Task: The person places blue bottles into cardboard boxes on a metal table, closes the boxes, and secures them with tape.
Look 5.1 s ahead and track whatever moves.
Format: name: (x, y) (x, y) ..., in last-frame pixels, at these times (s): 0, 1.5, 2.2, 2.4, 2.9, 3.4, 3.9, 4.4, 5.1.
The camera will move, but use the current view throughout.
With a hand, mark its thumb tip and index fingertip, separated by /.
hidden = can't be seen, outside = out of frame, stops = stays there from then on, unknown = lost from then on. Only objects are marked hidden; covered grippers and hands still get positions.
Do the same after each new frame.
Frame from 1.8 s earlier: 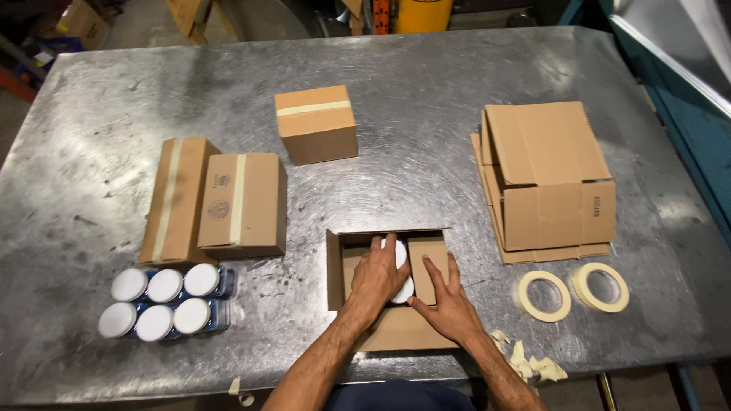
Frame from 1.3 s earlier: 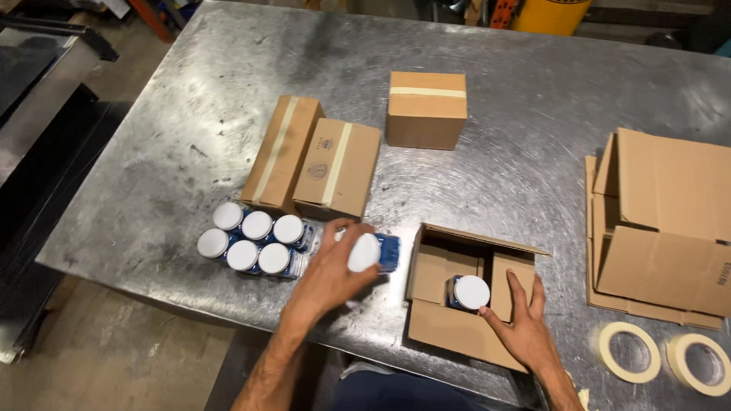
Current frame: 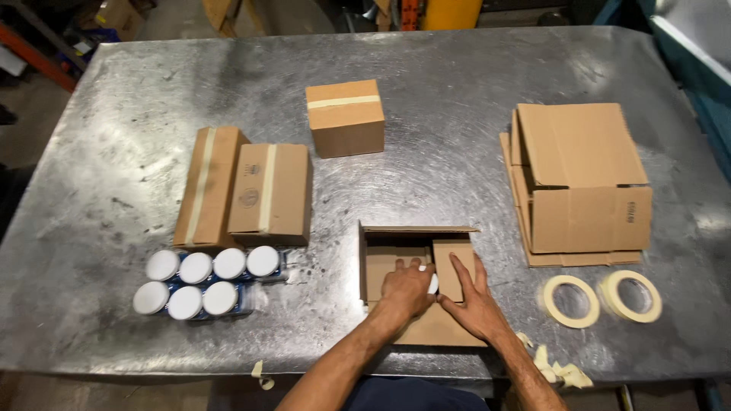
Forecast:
blue bottle with white lid: (429, 284) (263, 295) (256, 296) stops
brown cardboard box with printed flaps: (418, 283) (418, 283) (415, 273) (419, 276) (422, 274) (421, 273) (427, 252) (406, 269) (405, 266)
strip of masking tape: hidden hidden hidden hidden hidden hidden (424, 209) (405, 265) (405, 263)
left hand: (437, 300)/(430, 266) (263, 310)/(263, 276) (347, 275)/(343, 244) (337, 277)/(335, 255) (341, 268)/(348, 256) (348, 248)/(353, 240) (365, 270)/(362, 227) (351, 279)/(343, 270) (350, 272)/(343, 240)
right hand: (440, 299)/(451, 256) (440, 294)/(452, 255) (471, 289)/(479, 247) (509, 283)/(497, 264) (513, 268)/(498, 267) (491, 238)/(474, 246) (516, 237)/(499, 231) (474, 287)/(469, 277) (440, 315)/(466, 279)

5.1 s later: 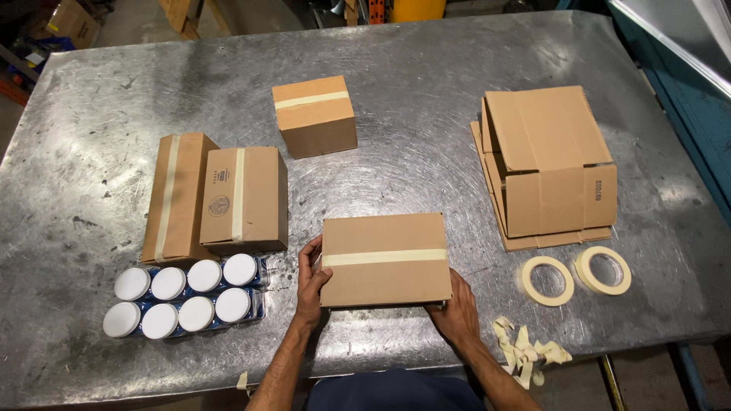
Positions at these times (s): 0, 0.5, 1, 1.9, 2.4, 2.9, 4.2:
brown cardboard box with printed flaps: (385, 260) (389, 256) (386, 250) (394, 262) (395, 271) (391, 283) (386, 280)
strip of masking tape: (385, 257) (388, 252) (384, 245) (392, 239) (395, 266) (390, 280) (386, 278)
left hand: (329, 272)/(320, 239) (334, 274)/(322, 241) (324, 265)/(318, 242) (324, 289)/(346, 297) (327, 292)/(307, 287) (308, 285)/(307, 295) (338, 242)/(327, 227)
right hand: (424, 305)/(447, 267) (450, 286)/(448, 277) (450, 277)/(455, 273) (465, 267)/(472, 266) (467, 275)/(477, 267) (455, 290)/(461, 274) (427, 229)/(420, 217)

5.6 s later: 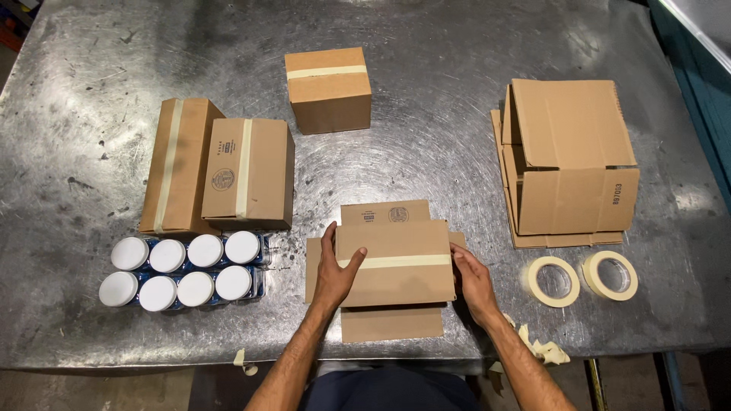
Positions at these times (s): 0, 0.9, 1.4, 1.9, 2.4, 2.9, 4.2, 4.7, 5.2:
strip of masking tape: (395, 261) (395, 261) (397, 260) (396, 261) (392, 262) (392, 265) (396, 265) (390, 260) (313, 262)
left hand: (365, 248)/(335, 220) (368, 251)/(336, 222) (367, 251)/(337, 222) (368, 251)/(338, 222) (366, 253)/(337, 224) (399, 263)/(402, 264) (410, 272)/(409, 275) (384, 265)/(387, 266) (264, 266)/(269, 269)
right hand: (461, 251)/(448, 243) (442, 266)/(456, 247) (443, 264)/(457, 250) (454, 263)/(462, 252) (447, 260)/(454, 245) (418, 270)/(426, 253) (429, 271)/(431, 250) (438, 264)/(428, 246) (423, 275)/(427, 247)

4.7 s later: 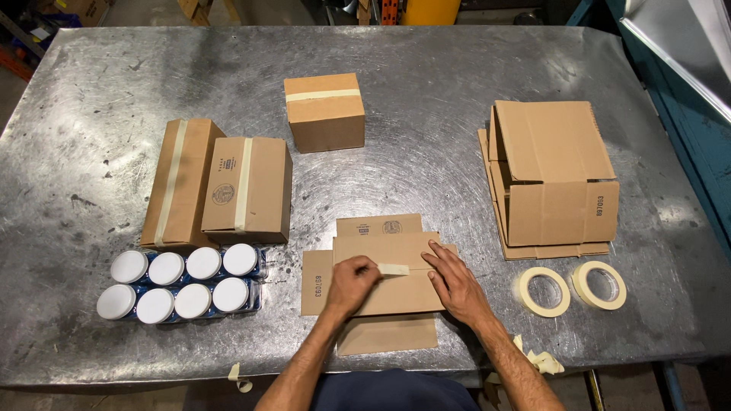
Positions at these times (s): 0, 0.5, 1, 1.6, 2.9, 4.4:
strip of masking tape: (384, 269) (308, 272) (269, 290) (233, 387) hidden hidden
left hand: (378, 275)/(381, 277) (262, 276)/(266, 279) (209, 306)/(209, 309) (232, 380)/(235, 365) (312, 275)/(318, 272) (321, 295)/(321, 259)
right hand: (430, 273)/(421, 257) (416, 285)/(419, 258) (415, 284)/(420, 258) (418, 285)/(420, 255) (461, 259)/(446, 259) (475, 264)/(467, 261)

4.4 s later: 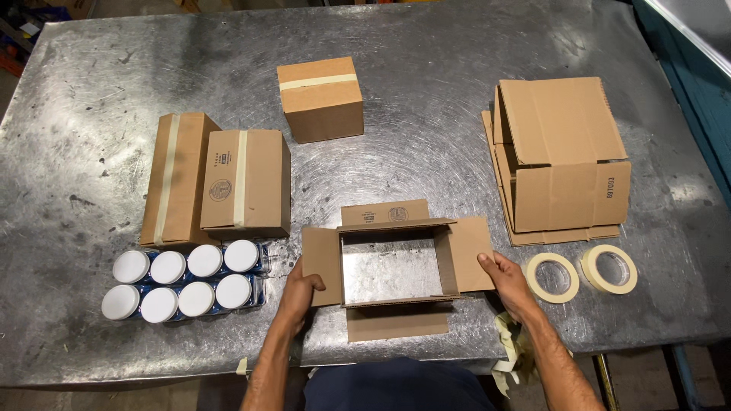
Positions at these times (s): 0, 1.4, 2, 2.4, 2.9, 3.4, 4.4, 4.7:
brown cardboard box with printed flaps: (396, 267) (395, 268) (395, 268) (410, 236) (404, 244) (400, 253) (399, 261) (398, 262)
left hand: (325, 292)/(324, 254) (294, 245)/(314, 255) (317, 237)/(329, 234) (323, 225)/(332, 204) (329, 263)/(333, 231) (351, 267)/(337, 237) (389, 280)/(384, 254) (379, 277)/(375, 256)
right hand: (481, 254)/(474, 251) (500, 234)/(475, 241) (485, 226)/(459, 226) (502, 209)/(471, 205) (484, 237)/(469, 222) (447, 253)/(459, 233) (434, 267)/(443, 242) (428, 270)/(435, 246)

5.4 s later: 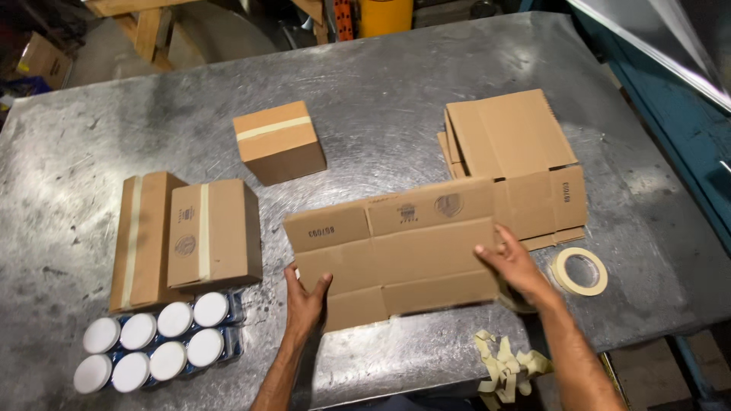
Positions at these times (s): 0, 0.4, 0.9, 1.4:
brown cardboard box with printed flaps: (395, 253) (529, 151) (522, 166) (525, 168)
left hand: (334, 275)/(308, 262) (470, 200)/(445, 197) (500, 207)/(495, 204) (493, 229)/(482, 201)
right hand: (479, 250)/(495, 224) (594, 204)/(595, 198) (560, 204)/(582, 186) (532, 197)/(539, 180)

